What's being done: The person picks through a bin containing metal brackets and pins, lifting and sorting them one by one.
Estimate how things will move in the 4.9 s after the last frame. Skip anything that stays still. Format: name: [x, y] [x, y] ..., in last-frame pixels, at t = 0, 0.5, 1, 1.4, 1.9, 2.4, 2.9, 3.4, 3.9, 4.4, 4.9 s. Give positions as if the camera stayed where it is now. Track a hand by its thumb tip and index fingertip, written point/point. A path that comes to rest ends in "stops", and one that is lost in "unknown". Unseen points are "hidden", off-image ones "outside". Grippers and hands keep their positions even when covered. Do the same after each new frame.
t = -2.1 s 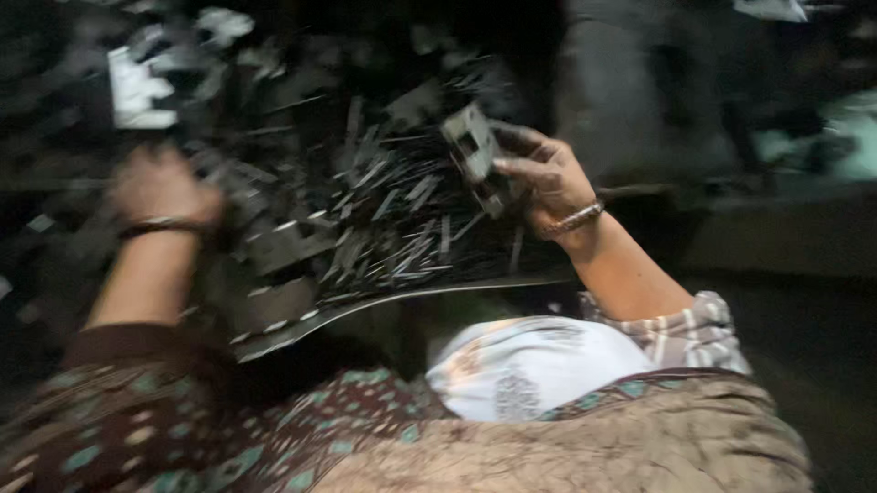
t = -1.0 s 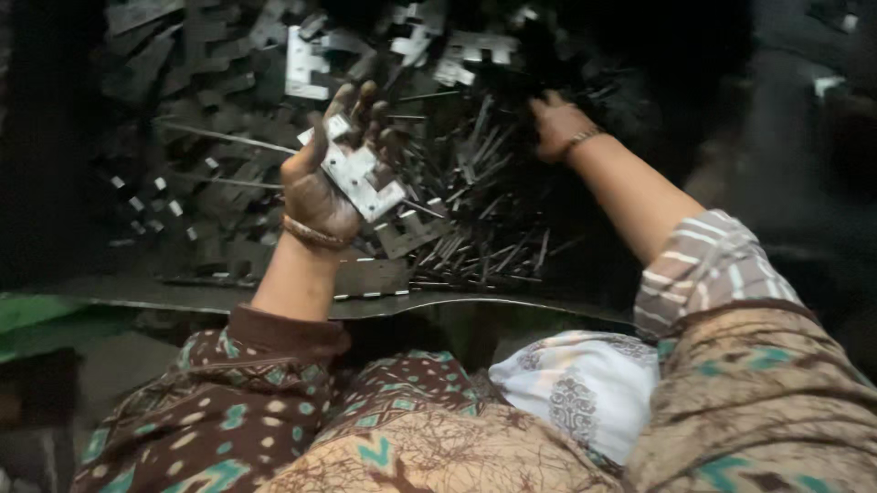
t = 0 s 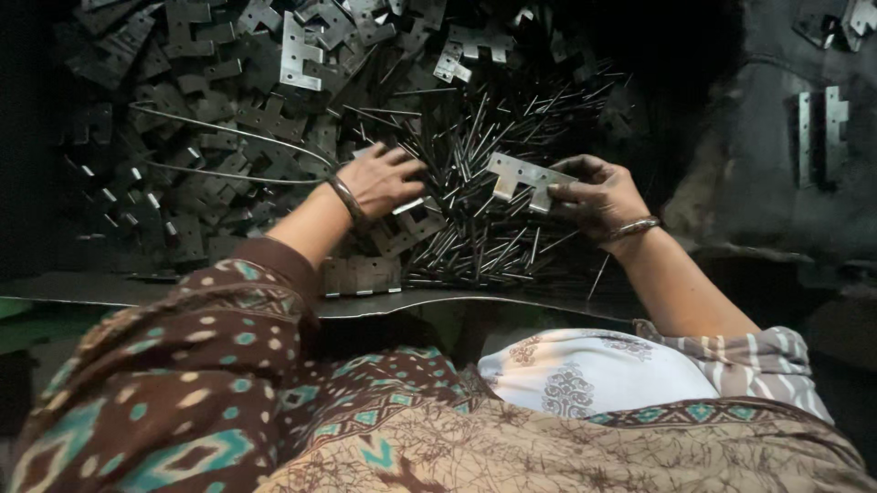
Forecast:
notched metal hinge leaf: [407, 200] [412, 177] [389, 181] [445, 193] [460, 210] [455, 205] [473, 223] [633, 139] hidden hidden hidden
notched metal hinge leaf: [528, 181] [498, 241] [527, 192] [519, 172] [480, 226] [469, 211] [484, 226] [660, 130] hidden hidden hidden
notched metal hinge leaf: hidden hidden hidden hidden hidden hidden hidden [429, 243] [417, 250] [386, 228] [384, 240]
left hand: [403, 191]/[419, 185] [392, 195]/[409, 194] [407, 190]/[408, 178] [465, 202]/[476, 177] [433, 158]/[487, 182] [421, 161]/[473, 183] [475, 194]/[497, 207] [434, 231]/[418, 178] [407, 250]/[396, 191] [394, 250]/[400, 224] [381, 255]/[386, 233]
right hand: [558, 187]/[559, 167] [513, 258]/[502, 232] [538, 213]/[534, 183] [522, 202]/[513, 156] [478, 236]/[457, 199] [479, 244]/[464, 205] [480, 258]/[476, 202] [708, 172]/[701, 155] [740, 164]/[756, 126] [548, 131]/[597, 93] [574, 169]/[599, 97]

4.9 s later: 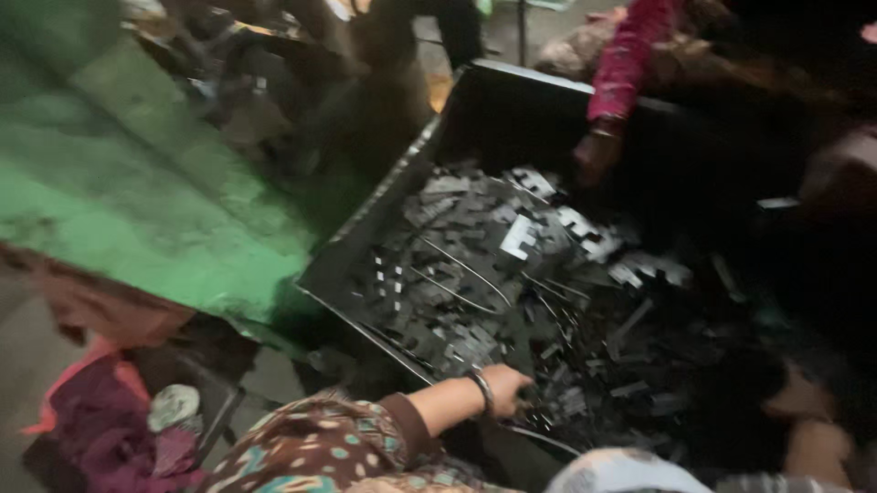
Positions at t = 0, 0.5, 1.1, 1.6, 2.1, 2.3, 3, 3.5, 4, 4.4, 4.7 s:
notched metal hinge leaf: hidden hidden [641, 390] [652, 390] [645, 395] [654, 392] [640, 354] outside hidden hidden hidden
notched metal hinge leaf: hidden hidden hidden hidden [553, 304] [557, 311] [620, 351] outside hidden hidden hidden
notched metal hinge leaf: [529, 394] [507, 397] [513, 377] [503, 326] hidden hidden hidden hidden hidden hidden hidden
notched metal hinge leaf: hidden hidden hidden hidden hidden hidden hidden hidden [660, 367] [668, 359] [698, 329]
notched metal hinge leaf: hidden hidden hidden hidden hidden hidden hidden hidden [616, 347] [582, 357] [582, 357]
left hand: [523, 407]/[532, 389] [498, 406]/[507, 390] [520, 379]/[521, 366] [511, 351]/[512, 315] [548, 309]/[551, 301] [549, 303]/[548, 301] [627, 353]/[635, 349] [515, 343]/[529, 319] [625, 362]/[618, 338] [511, 363]/[534, 343] [525, 334]/[536, 317]
right hand: [749, 391]/[779, 324] [770, 393]/[780, 365] [664, 406]/[675, 363] [655, 399]/[659, 371] [663, 405]/[668, 384] [670, 405]/[680, 386] [654, 383]/[649, 344] outside [639, 384]/[633, 337] [666, 360]/[669, 329] [686, 337]/[692, 306]

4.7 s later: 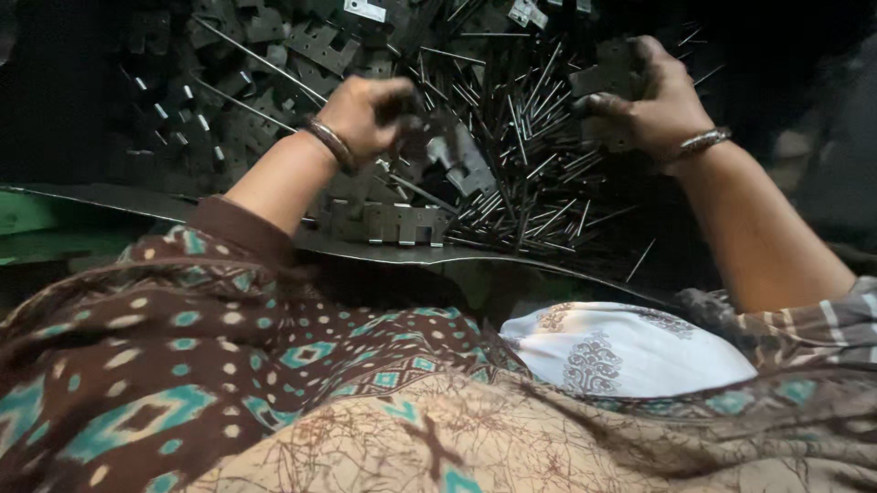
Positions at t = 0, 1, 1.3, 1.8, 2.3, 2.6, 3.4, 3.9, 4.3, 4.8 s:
notched metal hinge leaf: [608, 93] [581, 118] [497, 172] outside hidden hidden hidden hidden hidden hidden
notched metal hinge leaf: hidden [347, 108] [477, 154] outside hidden hidden hidden hidden hidden hidden
notched metal hinge leaf: hidden hidden hidden hidden [391, 96] [306, 66] [421, 110] [473, 147] hidden hidden
notched metal hinge leaf: hidden hidden hidden hidden hidden hidden [614, 95] [494, 156] hidden hidden
notched metal hinge leaf: hidden hidden hidden hidden hidden hidden hidden hidden [438, 214] [426, 163]
left hand: [401, 136]/[413, 109] [289, 35]/[341, 26] [434, 96]/[494, 132] [361, 144]/[375, 123] [374, 122]/[400, 95] [349, 68]/[354, 39] [430, 107]/[440, 111] [473, 129]/[507, 131] [428, 224]/[440, 185] [426, 181]/[426, 165]
right hand: [594, 107]/[605, 62] [569, 151]/[577, 114] [495, 196]/[485, 142] outside [828, 124]/[848, 64] [511, 172]/[468, 130] [609, 93]/[628, 38] [493, 186]/[490, 117] unknown

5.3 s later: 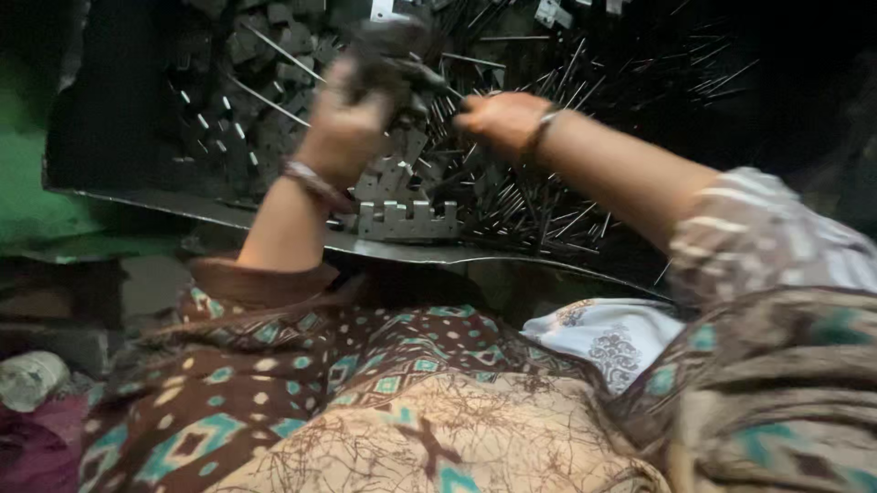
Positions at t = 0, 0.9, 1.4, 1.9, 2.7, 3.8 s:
notched metal hinge leaf: [389, 55] [495, 139] outside hidden hidden hidden
notched metal hinge leaf: [493, 138] [559, 106] outside hidden hidden hidden
notched metal hinge leaf: hidden hidden hidden [435, 137] hidden [394, 135]
notched metal hinge leaf: hidden hidden hidden hidden [532, 0] [563, 127]
left hand: [394, 91]/[405, 55] [494, 117]/[525, 104] [440, 200]/[460, 170] [452, 147]/[451, 128] [475, 199]/[487, 171] [421, 148]/[414, 128]
right hand: [495, 143]/[464, 131] [561, 124]/[563, 69] [873, 109]/outside outside [533, 74]/[530, 11] [564, 147]/[554, 117]

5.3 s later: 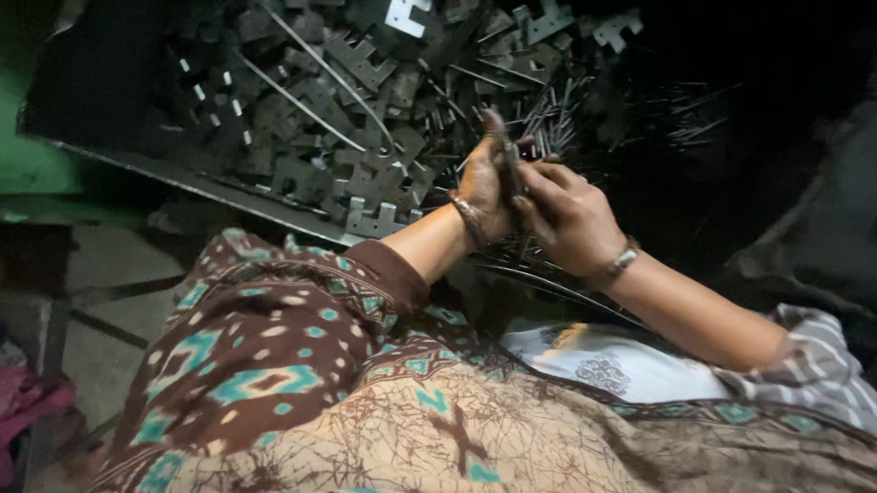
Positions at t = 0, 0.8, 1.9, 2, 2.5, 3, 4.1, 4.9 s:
notched metal hinge leaf: [504, 164] [500, 185] [491, 175] [543, 173] outside hidden hidden hidden
notched metal hinge leaf: [517, 175] [570, 167] [501, 178] [560, 174] outside hidden hidden hidden
notched metal hinge leaf: hidden hidden hidden hidden hidden [366, 106] [484, 159] [471, 161]
notched metal hinge leaf: hidden hidden hidden hidden hidden hidden [541, 249] [564, 211]
left hand: [485, 115]/[534, 142] [518, 195]/[531, 184] [483, 154]/[518, 172] [496, 205]/[501, 183] [360, 182]/[371, 151] [337, 53]/[367, 34] [475, 152]/[486, 141] [461, 171]/[467, 163]
right hand: [524, 202]/[519, 165] [579, 169]/[590, 137] [540, 229]/[512, 167] [561, 203]/[564, 152] outside [589, 160]/[559, 112] [553, 244]/[552, 218] [573, 228]/[572, 203]

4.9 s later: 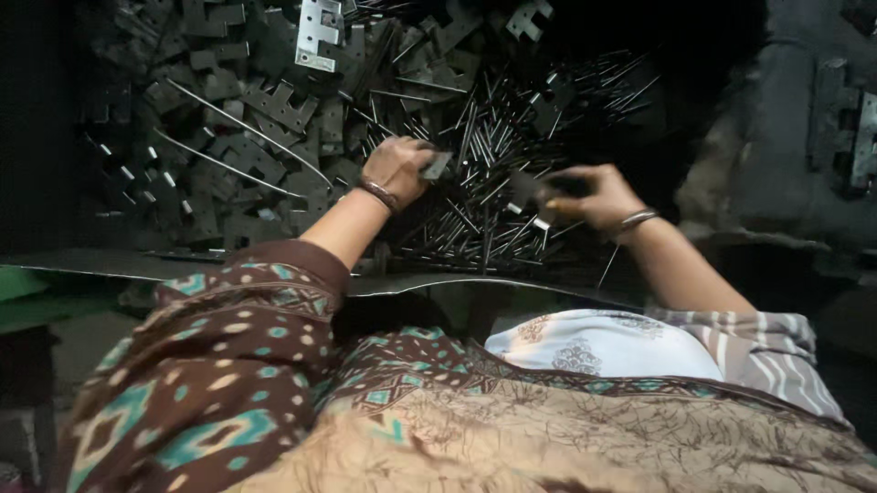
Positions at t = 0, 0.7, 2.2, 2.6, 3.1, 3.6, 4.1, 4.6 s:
notched metal hinge leaf: [434, 166] [485, 155] hidden hidden hidden hidden hidden hidden
notched metal hinge leaf: [534, 196] [508, 176] hidden hidden hidden hidden hidden hidden
notched metal hinge leaf: hidden hidden hidden [573, 107] [529, 172] [493, 226] [528, 184] [539, 175]
notched metal hinge leaf: hidden hidden hidden hidden hidden hidden [410, 140] [391, 137]
left hand: [427, 178]/[431, 169] [480, 136]/[517, 148] [400, 214]/[404, 175] [439, 210]/[464, 206] [422, 210]/[424, 204] [393, 207]/[400, 196] [425, 141]/[417, 123] [394, 143]/[405, 125]
right hand: [546, 211]/[541, 186] [526, 196]/[509, 152] [555, 132]/[552, 108] [587, 95]/[584, 72] [491, 223]/[472, 182] [505, 237]/[491, 217] [517, 199]/[516, 181] [534, 171]/[531, 153]

